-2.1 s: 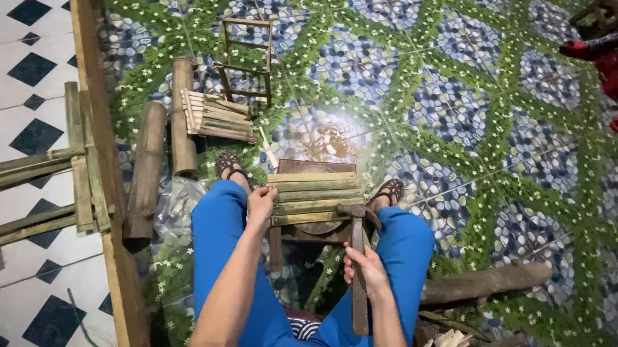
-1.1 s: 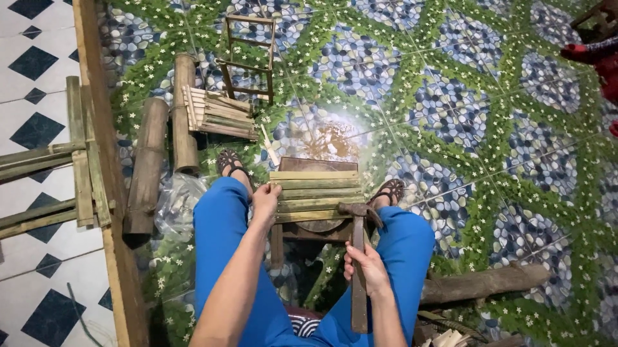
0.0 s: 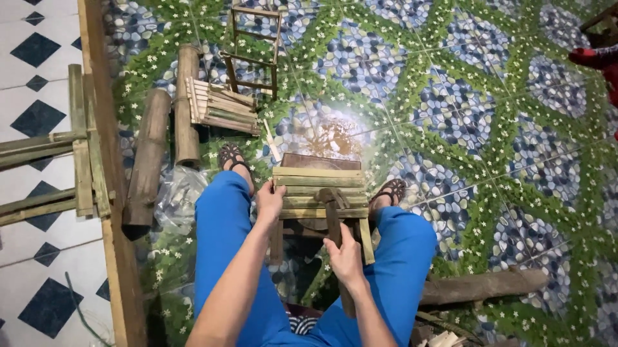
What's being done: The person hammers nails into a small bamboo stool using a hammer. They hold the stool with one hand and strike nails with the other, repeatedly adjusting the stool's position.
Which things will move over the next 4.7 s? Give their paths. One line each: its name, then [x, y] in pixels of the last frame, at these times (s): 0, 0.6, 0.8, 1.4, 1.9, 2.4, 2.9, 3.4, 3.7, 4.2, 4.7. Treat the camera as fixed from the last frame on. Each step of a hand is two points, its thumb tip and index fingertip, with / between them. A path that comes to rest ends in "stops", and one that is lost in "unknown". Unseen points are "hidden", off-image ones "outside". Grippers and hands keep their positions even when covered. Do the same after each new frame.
claw hammer: [336, 239] [368, 217] [367, 213] [373, 211] [370, 212] [373, 220] [379, 217] [370, 220] stops
left hand: [287, 187]/[278, 180] [345, 192]/[335, 169] [346, 191]/[336, 167] [345, 192]/[335, 167] [346, 190]/[335, 166] [345, 191]/[334, 166] [346, 190]/[337, 161] [351, 182]/[345, 157] stops
right hand: [328, 239]/[331, 223] [360, 216]/[367, 205] [362, 214]/[370, 204] [367, 210]/[371, 200] [364, 212]/[373, 202] [364, 220]/[374, 209] [371, 210]/[371, 206] [361, 220]/[365, 216] [360, 220]/[376, 214] [357, 220]/[374, 214] [357, 224]/[377, 220]

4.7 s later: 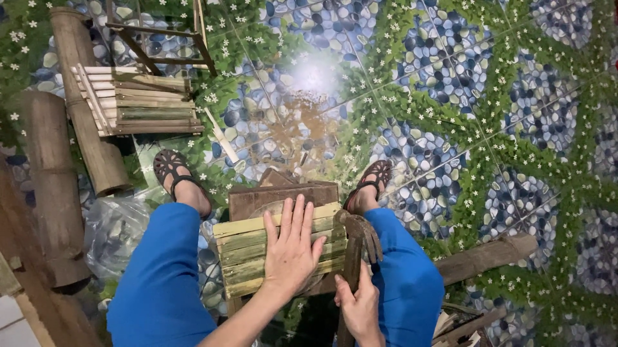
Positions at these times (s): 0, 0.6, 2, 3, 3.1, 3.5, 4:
claw hammer: [352, 269] [352, 269] [361, 294] [360, 306] [364, 313] [362, 317] [363, 330]
left hand: [325, 236]/[311, 202] [326, 237]/[311, 202] [315, 250]/[299, 222] stops
right hand: [338, 277]/[362, 258] [338, 278]/[363, 259] [348, 297]/[360, 274] [350, 311]/[364, 288] [350, 317]/[363, 291] [348, 320]/[364, 294] [353, 326]/[355, 329]

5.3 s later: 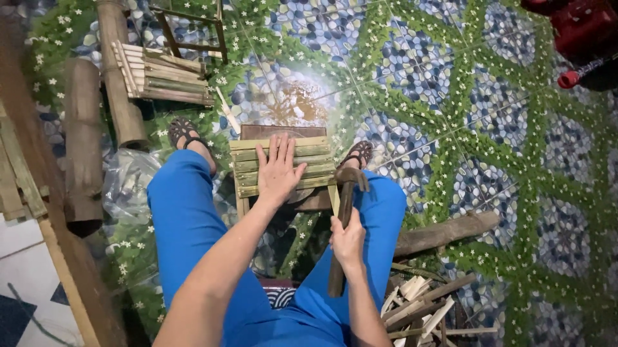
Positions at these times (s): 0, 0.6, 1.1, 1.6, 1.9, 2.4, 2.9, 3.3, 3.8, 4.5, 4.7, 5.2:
claw hammer: [343, 218] [354, 220] [349, 220] [345, 220] [344, 220] [306, 205] [258, 178] [261, 180] [262, 187] [262, 199] [267, 200] [266, 209]
left hand: [308, 164]/[293, 140] [250, 151]/[249, 143] [237, 171]/[230, 169] [240, 172]/[234, 171] [238, 164]/[232, 165] [234, 143]/[237, 147] [232, 147]/[235, 145] [228, 144]/[232, 145] [217, 143]/[236, 146] [218, 149]/[236, 154] [222, 154]/[237, 161] [226, 159]/[238, 166]
right hand: [335, 218]/[340, 212] [346, 213]/[349, 208] [341, 213]/[343, 209] [337, 213]/[338, 214] [336, 212]/[337, 214] [297, 203]/[298, 204] [248, 183]/[258, 166] [255, 187]/[258, 177] [256, 190]/[258, 178] [255, 202]/[256, 188] [257, 206]/[260, 190] [258, 215]/[261, 198]

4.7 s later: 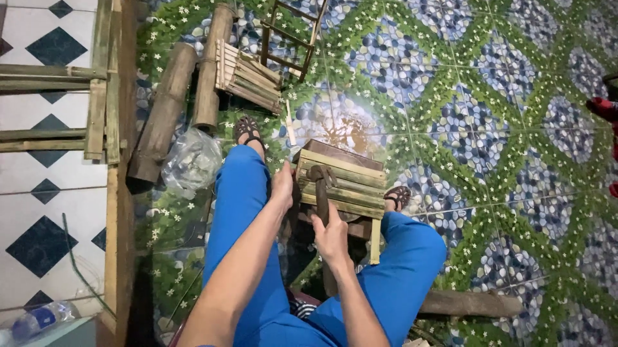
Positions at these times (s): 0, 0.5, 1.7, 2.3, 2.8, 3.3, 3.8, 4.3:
claw hammer: [323, 214] [320, 222] [315, 235] [356, 238] [393, 220] [386, 212] [391, 217] [385, 222]
left hand: [290, 162]/[298, 171] [289, 166]/[295, 176] [286, 169]/[298, 183] [301, 189]/[295, 190] [349, 174]/[345, 152] [357, 182]/[350, 157] stops
right hand: [314, 217]/[320, 204] [312, 226]/[317, 211] [304, 241]/[310, 227] [347, 238]/[354, 226] [384, 215]/[393, 205] [379, 210]/[384, 203] [383, 219]/[389, 210] [377, 221]/[384, 214]

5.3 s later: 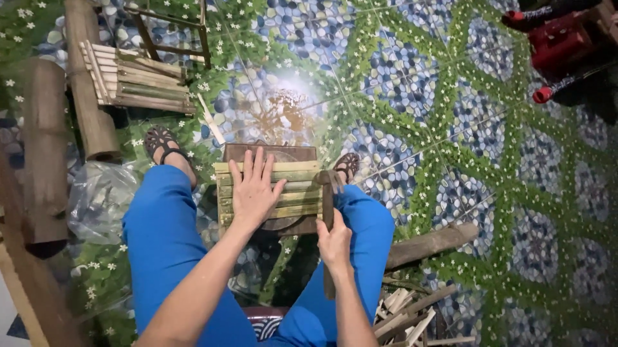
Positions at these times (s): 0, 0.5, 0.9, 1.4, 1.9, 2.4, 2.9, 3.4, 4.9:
claw hammer: [328, 219] [329, 212] [332, 213] [328, 227] [336, 232] [334, 236] [334, 243] [336, 252] [328, 255]
left hand: [287, 181]/[271, 158] [286, 181]/[271, 158] [286, 181]/[271, 158] [286, 182]/[271, 158] [287, 180]/[271, 157] [288, 181]/[272, 158] [287, 181]/[271, 158] [299, 194]/[283, 168] [229, 168]/[225, 177]
right hand: [320, 220]/[325, 209] [322, 214]/[327, 201] [326, 217]/[331, 201] [319, 228]/[326, 216] [327, 235]/[332, 225] [322, 239]/[330, 227] [324, 245]/[332, 233] [328, 253]/[333, 244] [319, 251]/[322, 252]

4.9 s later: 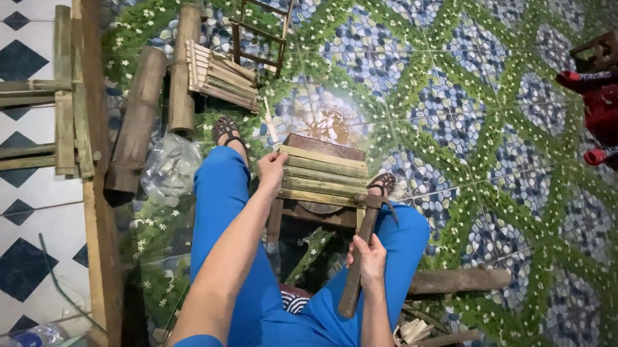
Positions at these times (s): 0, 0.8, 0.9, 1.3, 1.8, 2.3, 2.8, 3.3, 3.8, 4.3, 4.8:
left hand: [286, 153]/[281, 160] [282, 149]/[281, 153] [281, 150]/[281, 154] [284, 152]/[281, 159] [286, 151]/[281, 157] [285, 152]/[283, 157] [286, 162]/[284, 166] [285, 170]/[279, 172] [284, 169]/[280, 171] [285, 172]/[281, 172] [287, 178]/[281, 172]

